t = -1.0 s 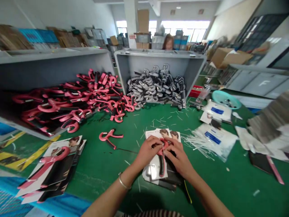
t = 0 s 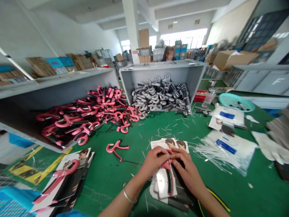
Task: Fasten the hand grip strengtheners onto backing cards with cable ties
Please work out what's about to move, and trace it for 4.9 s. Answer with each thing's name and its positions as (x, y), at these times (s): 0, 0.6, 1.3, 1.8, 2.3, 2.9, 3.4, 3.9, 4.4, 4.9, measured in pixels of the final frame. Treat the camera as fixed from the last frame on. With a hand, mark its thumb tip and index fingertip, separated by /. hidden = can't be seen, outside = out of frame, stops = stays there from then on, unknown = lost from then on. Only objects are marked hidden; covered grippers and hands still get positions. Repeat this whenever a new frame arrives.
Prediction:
printed backing card: (167, 172) (169, 169) (165, 167) (164, 169) (164, 169) (165, 169) (165, 167) (163, 165) (166, 166) (162, 164)
yellow and black cutting pliers: (212, 197) (212, 197) (212, 197) (212, 197) (212, 197) (212, 197) (212, 197) (212, 197) (199, 190) (211, 213)
white cable tie: (170, 160) (168, 170) hidden hidden hidden hidden hidden hidden (171, 165) (167, 169)
white cable tie: hidden hidden (155, 178) (161, 178) (163, 178) (165, 182) (165, 184) (161, 185) (156, 176) hidden
left hand: (169, 154)/(170, 156) (177, 190)/(169, 174) (148, 177)/(149, 172) (159, 178)/(162, 179) (160, 179)/(161, 180) (163, 182)/(164, 184) (164, 185)/(164, 189) (165, 188)/(165, 179) (165, 176)/(154, 159) (160, 176)/(154, 159)
right hand: (173, 158)/(171, 158) (180, 165)/(177, 161) (169, 183)/(167, 186) (163, 179)/(164, 180) (169, 180)/(167, 182) (169, 184)/(168, 186) (167, 185)/(168, 187) (169, 185)/(168, 189) (199, 205)/(204, 182) outside

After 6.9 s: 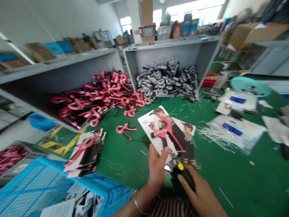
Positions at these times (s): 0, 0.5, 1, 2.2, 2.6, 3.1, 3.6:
pink and black hand grip strengthener: (165, 132) (116, 142) (74, 150) (78, 146) stops
printed backing card: (163, 135) (115, 145) (75, 154) (81, 147) stops
printed backing card: (186, 143) (186, 143) (186, 143) (189, 140) (192, 142) (192, 141) (197, 145)
yellow and black cutting pliers: (181, 168) (194, 164) (205, 162) (214, 165) stops
white cable tie: hidden hidden hidden (205, 129) (201, 131) (187, 147) hidden

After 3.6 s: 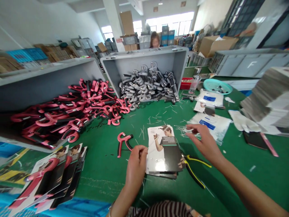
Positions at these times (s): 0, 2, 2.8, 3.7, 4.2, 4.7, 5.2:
printed backing card: (163, 149) (141, 151) (141, 152) (142, 152) (154, 143) (157, 141) (157, 141)
white cable tie: (186, 131) (145, 146) (143, 147) (145, 147) hidden hidden hidden
left hand: (148, 150)/(149, 152) (140, 163)/(140, 158) unknown
right hand: (184, 137)/(182, 133) (146, 144)/(146, 146) (144, 146)/(144, 147) (147, 147)/(149, 149) (188, 133)/(188, 134) (184, 128)/(185, 129) (193, 136)/(194, 138)

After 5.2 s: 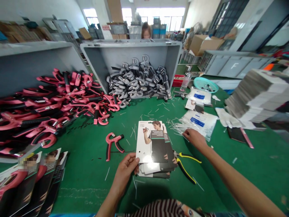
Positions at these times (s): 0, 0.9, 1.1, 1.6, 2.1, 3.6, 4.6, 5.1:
printed backing card: (151, 142) (150, 143) (149, 143) (152, 147) (151, 155) (151, 156) stops
white cable tie: hidden (181, 126) (182, 123) (190, 121) (144, 135) (139, 144) stops
left hand: (140, 159)/(140, 157) (138, 159)/(139, 157) (138, 157)/(139, 155) (129, 148)/(131, 146) (129, 143)/(132, 143) (137, 153)/(140, 147) stops
right hand: (185, 134)/(186, 136) (183, 128)/(182, 128) (184, 124)/(184, 126) (189, 117)/(189, 118) (143, 136)/(144, 137) (144, 141)/(140, 144) (146, 141)/(139, 144) (148, 140)/(141, 144)

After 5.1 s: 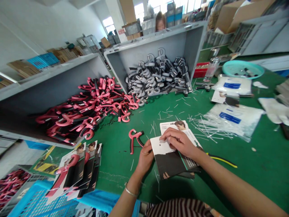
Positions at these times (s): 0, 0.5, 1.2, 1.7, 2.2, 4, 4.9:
pink and black hand grip strengthener: (135, 136) (135, 136) (135, 136) (136, 135) (137, 126) (176, 140) (176, 143)
printed backing card: (172, 155) (174, 152) (171, 151) (175, 146) (174, 147) stops
white cable tie: (160, 140) (160, 143) (158, 142) (171, 159) stops
left hand: (160, 149)/(162, 145) (159, 146)/(153, 137) (155, 140)/(156, 138) (141, 138)/(139, 137) (137, 128)/(136, 123) (175, 137)/(176, 137) (176, 138)/(178, 139)
right hand: (169, 138)/(162, 140) (161, 144)/(160, 141) (174, 134)/(172, 135) (190, 143)/(187, 142) (190, 141)/(188, 141) unknown

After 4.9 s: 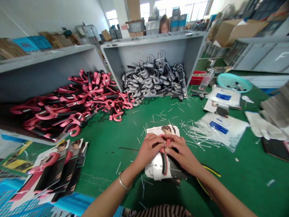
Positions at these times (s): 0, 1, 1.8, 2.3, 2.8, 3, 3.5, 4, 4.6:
pink and black hand grip strengthener: (165, 149) (165, 145) (152, 157) (158, 152) (160, 149) (160, 150) (160, 150) (162, 148) (163, 151)
yellow and black cutting pliers: (206, 175) (206, 175) (206, 175) (206, 175) (206, 175) (206, 175) (206, 175) (206, 175) (200, 170)
left hand: (166, 144)/(168, 145) (167, 156)/(168, 158) (151, 167)/(149, 164) (154, 163)/(156, 164) (156, 163)/(157, 164) (157, 165)/(159, 167) (156, 167)/(156, 171) (153, 166)/(154, 160) (157, 155)/(153, 146)
right hand: (166, 149)/(165, 152) (169, 143)/(167, 139) unknown

